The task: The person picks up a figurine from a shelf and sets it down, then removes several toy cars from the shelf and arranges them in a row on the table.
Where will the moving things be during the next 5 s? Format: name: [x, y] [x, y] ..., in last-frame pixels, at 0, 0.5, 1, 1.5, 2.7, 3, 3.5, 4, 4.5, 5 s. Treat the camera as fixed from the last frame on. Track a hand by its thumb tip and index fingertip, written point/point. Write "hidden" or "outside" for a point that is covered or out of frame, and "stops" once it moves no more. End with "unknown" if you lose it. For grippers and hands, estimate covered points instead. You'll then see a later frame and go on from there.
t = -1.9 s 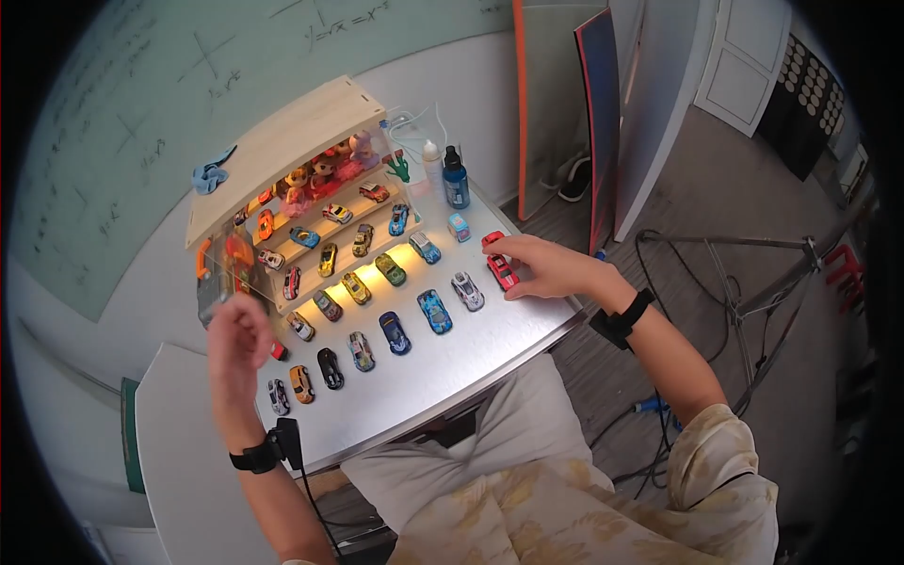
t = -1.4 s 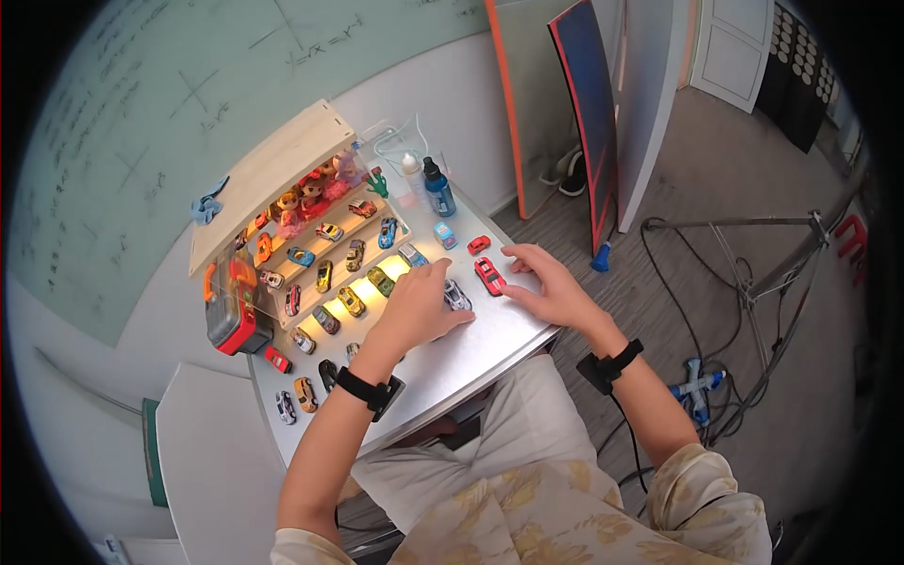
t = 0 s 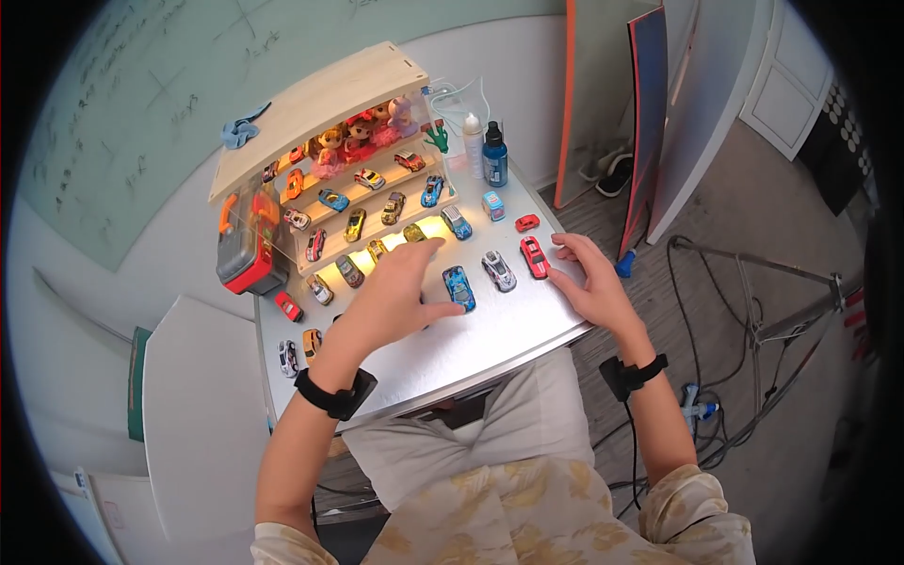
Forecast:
left hand: [455, 306]/[438, 241] [473, 314]/[457, 254] [511, 293]/[501, 236] [455, 255]/[436, 205] [293, 383]/[284, 334] [293, 383]/[281, 333] [313, 373]/[303, 320] [311, 373]/[297, 319] [293, 384]/[283, 335] [291, 384]/[281, 335]

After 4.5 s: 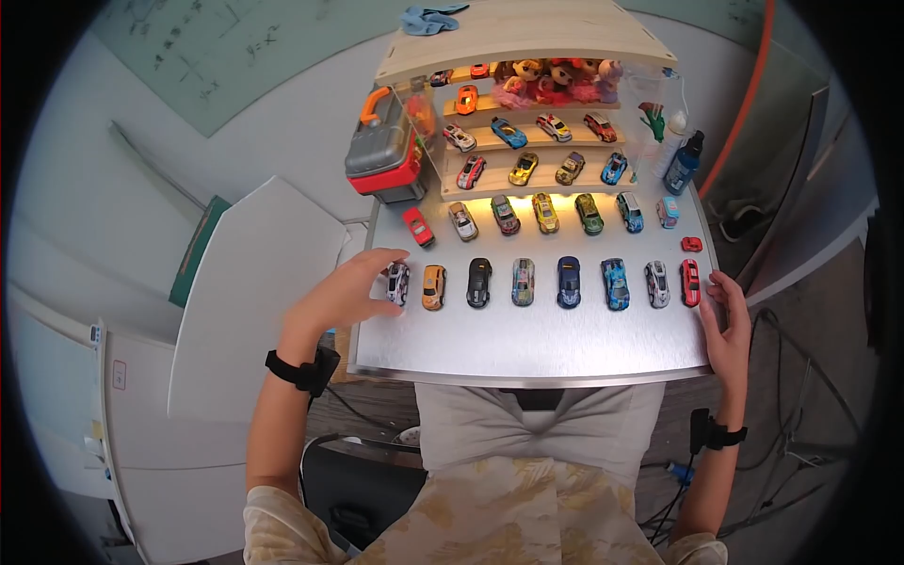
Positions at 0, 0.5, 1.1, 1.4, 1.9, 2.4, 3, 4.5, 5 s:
left hand: [398, 316]/[406, 258] [396, 315]/[404, 257] [475, 313]/[494, 252] [477, 311]/[496, 251] [496, 315]/[507, 246] [528, 311]/[544, 251] [547, 317]/[560, 250] [622, 317]/[641, 261] [666, 316]/[679, 253]

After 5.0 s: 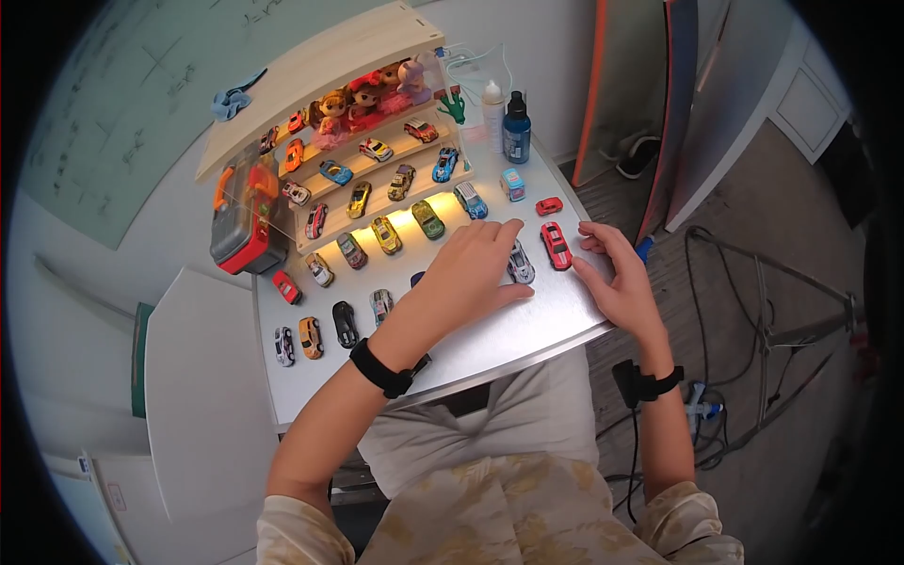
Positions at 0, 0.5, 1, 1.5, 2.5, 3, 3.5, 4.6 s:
left hand: [527, 294]/[519, 226] [535, 288]/[528, 224] [389, 254]/[350, 194] [244, 278]/[236, 245] [178, 319]/[186, 328] [187, 312]/[196, 330] stops
right hand: [577, 265]/[584, 227] [575, 267]/[584, 228] [549, 256]/[564, 224] [557, 227]/[572, 196] [634, 138]/[615, 136] [630, 136]/[609, 136] unknown

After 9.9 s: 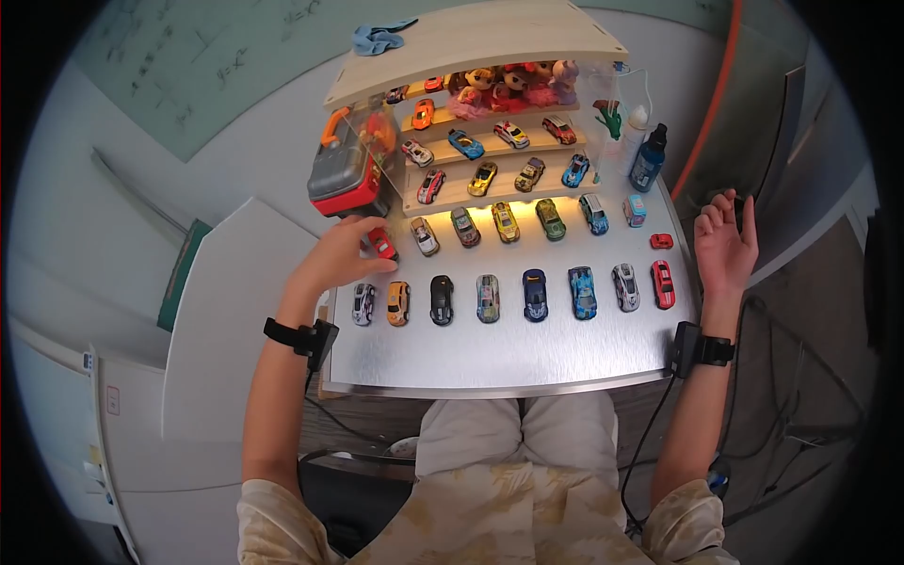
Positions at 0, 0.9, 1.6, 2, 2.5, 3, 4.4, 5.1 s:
left hand: [392, 266]/[385, 228] [386, 271]/[379, 229] [431, 258]/[431, 215] [427, 256]/[430, 216] [425, 256]/[425, 215] [472, 248]/[474, 204] [513, 241]/[519, 196] [528, 238]/[531, 193]

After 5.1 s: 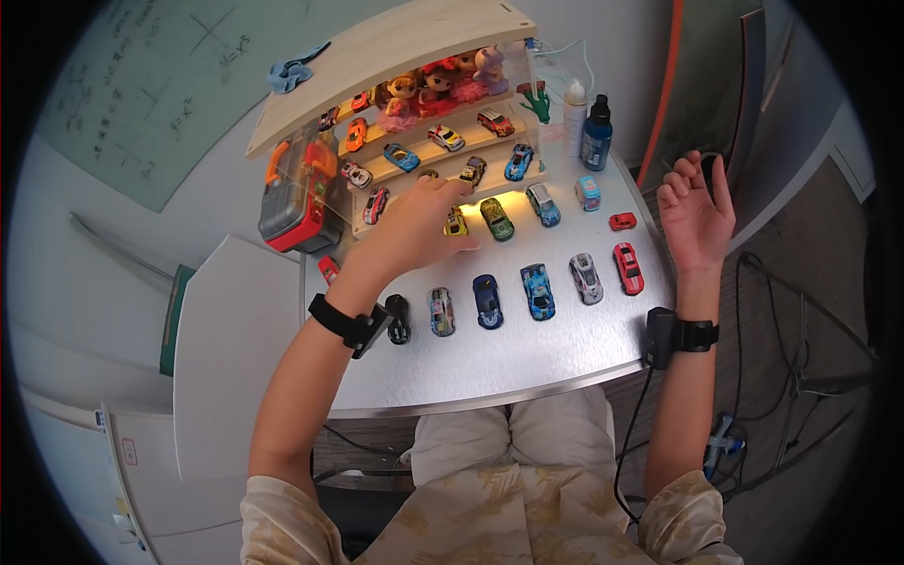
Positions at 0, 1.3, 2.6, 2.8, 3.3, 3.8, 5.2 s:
tiny red toy car: [621, 222] [621, 222] [621, 222] [621, 222] [621, 222] [621, 222] [623, 184]
left hand: [471, 245]/[467, 197] [547, 230]/[537, 181] [223, 317]/[238, 314] [223, 318]/[239, 326] [234, 324]/[251, 343] unknown
right hand: [720, 164]/[696, 155] [721, 164]/[698, 156] [714, 163]/[692, 156] [712, 163]/[690, 157] [711, 161]/[689, 157] [701, 159]/[680, 159] [615, 193]/[621, 181]

